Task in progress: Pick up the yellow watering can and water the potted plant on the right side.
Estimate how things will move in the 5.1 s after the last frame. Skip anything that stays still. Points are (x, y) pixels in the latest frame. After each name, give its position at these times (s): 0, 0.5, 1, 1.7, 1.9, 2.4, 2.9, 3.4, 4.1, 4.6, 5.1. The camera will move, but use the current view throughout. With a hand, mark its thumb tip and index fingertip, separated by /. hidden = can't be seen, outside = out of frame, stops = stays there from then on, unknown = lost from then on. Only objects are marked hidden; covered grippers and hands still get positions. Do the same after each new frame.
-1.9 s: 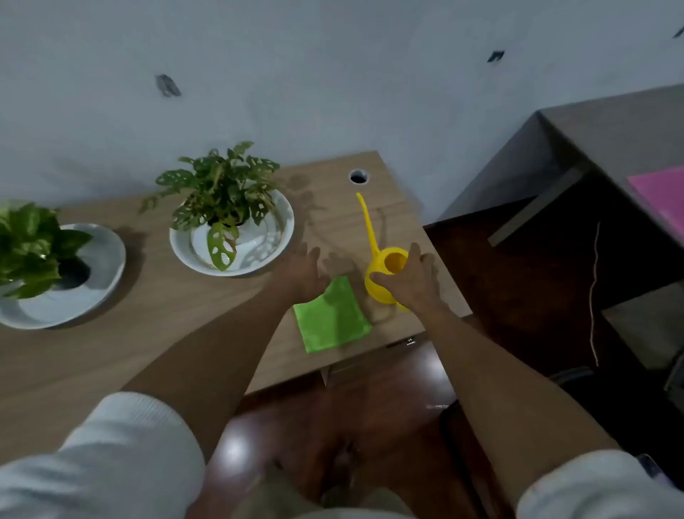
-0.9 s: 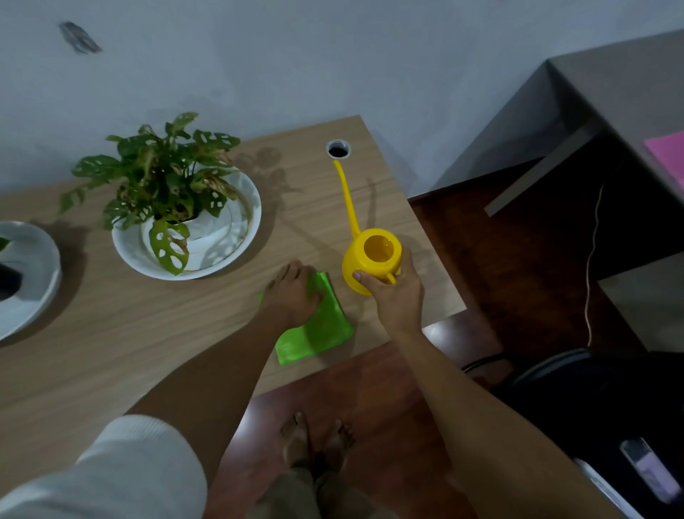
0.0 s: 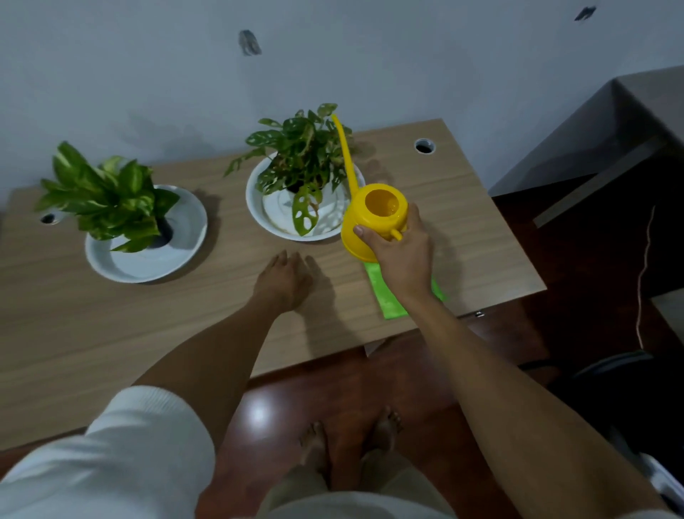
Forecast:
yellow watering can: (373, 219) (330, 222) (327, 217) (332, 213) (340, 213) (333, 199) (328, 217) (352, 210) (338, 198) (334, 204) (339, 207)
left hand: (308, 275)/(295, 254) (286, 289)/(272, 261) (289, 295)/(275, 269) stops
right hand: (356, 226)/(388, 207) (312, 220)/(349, 198) (307, 201)/(346, 194) (307, 185)/(358, 189) (314, 186)/(367, 191) (306, 170)/(357, 166) (299, 192)/(355, 194) (326, 185)/(378, 182) (308, 171)/(366, 162) (312, 180)/(368, 180) (312, 182)/(365, 181)

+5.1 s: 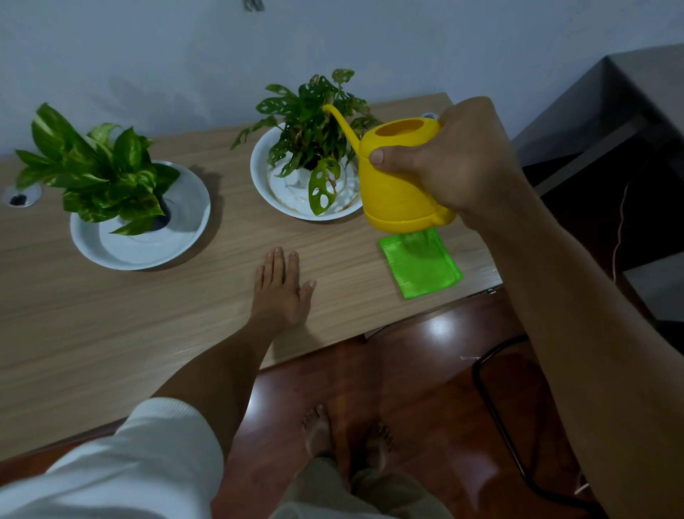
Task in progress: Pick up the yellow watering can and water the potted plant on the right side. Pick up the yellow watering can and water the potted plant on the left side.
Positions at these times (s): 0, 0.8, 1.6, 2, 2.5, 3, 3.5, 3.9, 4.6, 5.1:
yellow watering can: (401, 174) (399, 166) (412, 189) (409, 171) (386, 151) (402, 146) (388, 147) (390, 174) (402, 158) (332, 150)
left hand: (309, 279)/(291, 252) (310, 278)/(290, 252) (310, 279)/(290, 253) (309, 278)/(290, 252) (309, 278)/(291, 252) (310, 279)/(290, 252) (309, 278)/(291, 251) (309, 278)/(290, 252) (309, 279)/(291, 251) (238, 299)/(208, 277)
right hand: (371, 146)/(426, 146) (370, 136)/(423, 127) (383, 164)/(443, 149) (383, 141)/(433, 144) (358, 120)/(408, 116) (376, 112)/(427, 112) (360, 117)/(411, 110) (364, 147)/(413, 129) (378, 135)/(416, 130) (297, 130)/(346, 121)

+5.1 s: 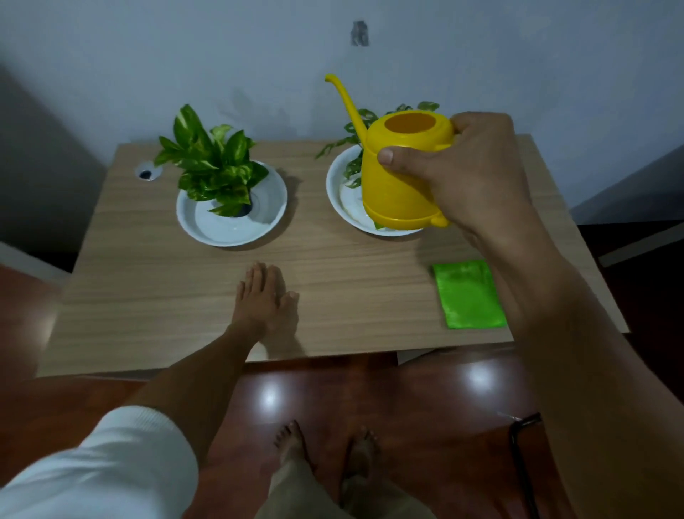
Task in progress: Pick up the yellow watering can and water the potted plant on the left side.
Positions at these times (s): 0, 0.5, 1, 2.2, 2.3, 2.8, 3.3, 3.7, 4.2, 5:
yellow watering can: (404, 169) (257, 184) (243, 191) (238, 192) (238, 189) (217, 176) (207, 158) (197, 166) (217, 190) (263, 195)
left hand: (290, 290)/(269, 266) (238, 293)/(219, 270) (237, 295)/(218, 270) (237, 295)/(218, 270) (237, 295)/(218, 270) (237, 298)/(219, 272) (237, 298)/(219, 272) (236, 297)/(218, 271) (236, 297)/(219, 271) (243, 298)/(220, 271)
right hand: (378, 147)/(421, 146) (218, 165)/(277, 159) (198, 176)/(263, 163) (186, 181)/(261, 163) (185, 177)/(262, 160) (165, 162)/(243, 147) (161, 143)/(227, 119) (149, 152)/(221, 132) (160, 185)/(246, 149) (214, 181)/(285, 167)

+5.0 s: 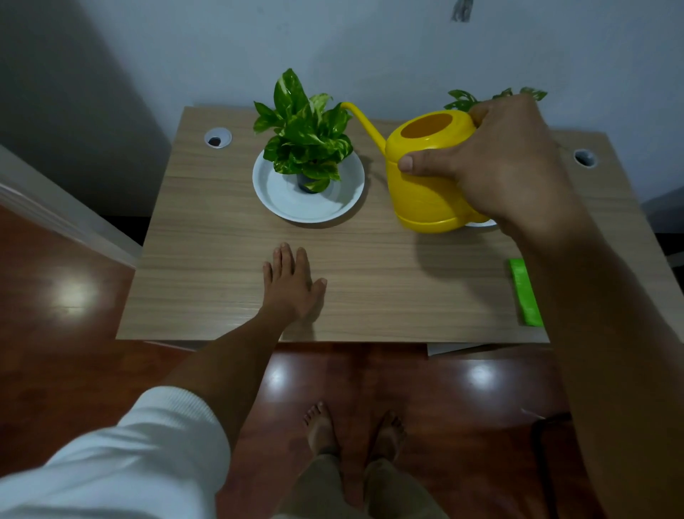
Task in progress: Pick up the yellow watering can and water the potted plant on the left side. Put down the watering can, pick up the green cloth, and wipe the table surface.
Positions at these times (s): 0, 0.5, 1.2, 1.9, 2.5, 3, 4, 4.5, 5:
yellow watering can: (431, 171) (428, 189) (426, 189) (419, 205) (542, 263) (632, 280) (633, 284) (640, 284) (640, 284)
left hand: (322, 277)/(297, 248) (328, 280)/(300, 248) (328, 281)/(300, 248) (363, 279)/(334, 244) (487, 290)/(467, 247) (581, 297)/(566, 249) (600, 309)/(591, 265) (552, 271)/(540, 245) (526, 275)/(505, 264)
right hand: (392, 151)/(450, 143) (393, 176)/(452, 152) (393, 175)/(445, 164) (417, 207)/(445, 176) (578, 279)/(609, 244) (668, 290)/outside (670, 282)/outside (627, 276)/(628, 263) (561, 275)/(560, 266)

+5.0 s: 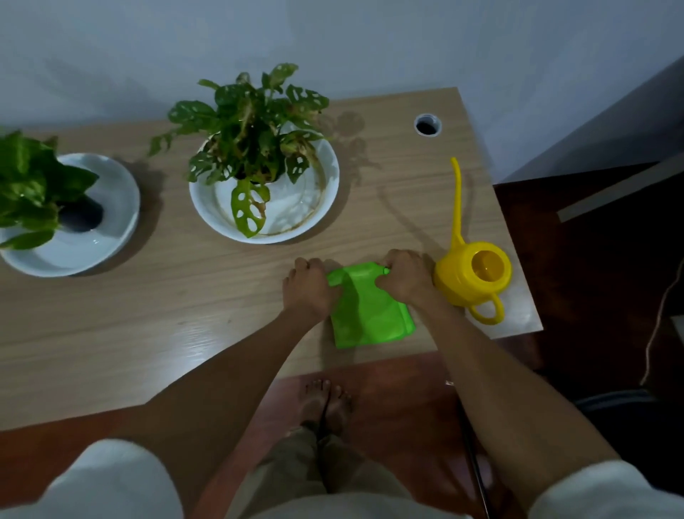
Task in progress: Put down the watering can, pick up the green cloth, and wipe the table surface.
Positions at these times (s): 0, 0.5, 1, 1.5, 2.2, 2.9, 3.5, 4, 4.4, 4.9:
green cloth: (369, 305) (329, 289) (247, 307) (248, 284) (183, 262) (273, 280) (185, 224) (185, 160) (180, 188) (155, 158)
left hand: (339, 289)/(321, 277) (290, 285)/(293, 285) (202, 283)/(211, 289) (174, 300)/(171, 276) (136, 310)/(126, 276) (133, 310)/(126, 277) (138, 305)/(123, 274) stops
right hand: (379, 280)/(385, 267) (343, 266)/(342, 263) (266, 288)/(262, 279) (245, 283)/(255, 265) (145, 270)/(167, 239) (237, 281)/(270, 253) (157, 226)/(173, 198) (165, 166)/(183, 142) (151, 193)/(168, 169) (128, 171)/(130, 143)

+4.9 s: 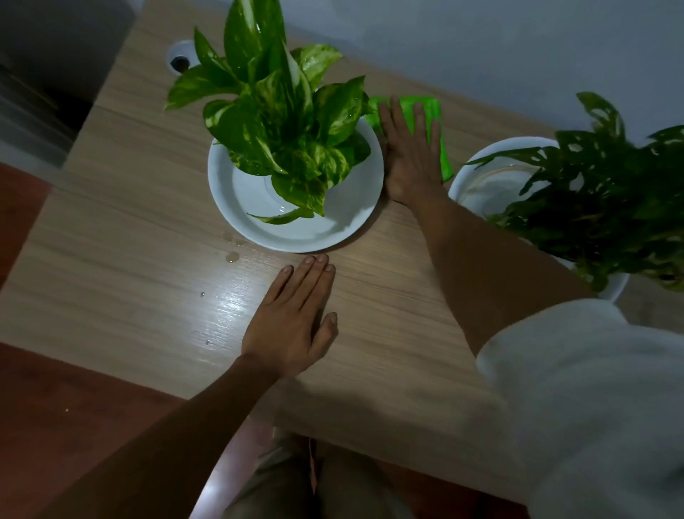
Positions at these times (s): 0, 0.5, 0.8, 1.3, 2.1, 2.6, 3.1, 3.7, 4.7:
green cloth: (408, 137) (413, 181) (401, 235) (378, 269) (197, 243) (182, 155) (224, 261) (180, 130) (163, 295)
left hand: (328, 309)/(325, 264) (327, 309)/(325, 264) (328, 312)/(326, 265) (197, 289)/(202, 259) (118, 261)/(112, 217) (119, 260)/(113, 217) (114, 259)/(112, 216) (70, 267)/(59, 229) (57, 267)/(51, 233)
right hand: (374, 140)/(388, 104) (376, 183)/(382, 148) (372, 229)/(379, 200) (350, 259)/(367, 233) (167, 234)/(198, 203) (148, 154)/(166, 121) (194, 271)/(202, 235) (140, 126)/(164, 96) (119, 306)/(134, 264)

